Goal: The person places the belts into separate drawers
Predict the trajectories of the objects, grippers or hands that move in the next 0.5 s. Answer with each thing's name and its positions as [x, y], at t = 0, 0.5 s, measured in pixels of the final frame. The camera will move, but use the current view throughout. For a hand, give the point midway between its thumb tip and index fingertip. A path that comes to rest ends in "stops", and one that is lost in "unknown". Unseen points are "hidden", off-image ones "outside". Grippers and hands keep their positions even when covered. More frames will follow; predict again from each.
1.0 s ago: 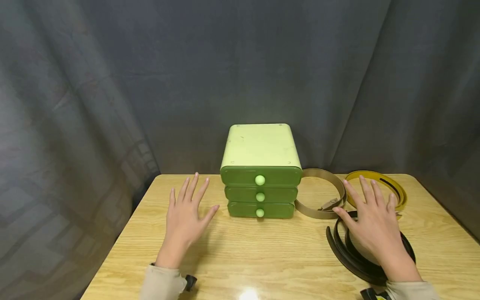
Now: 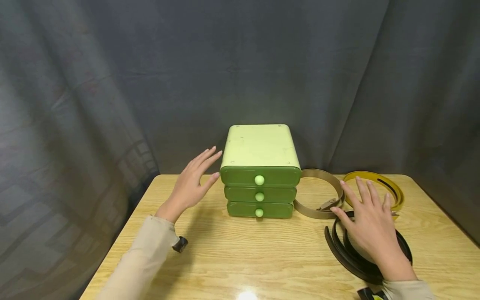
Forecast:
left hand: [223, 164] [233, 153]

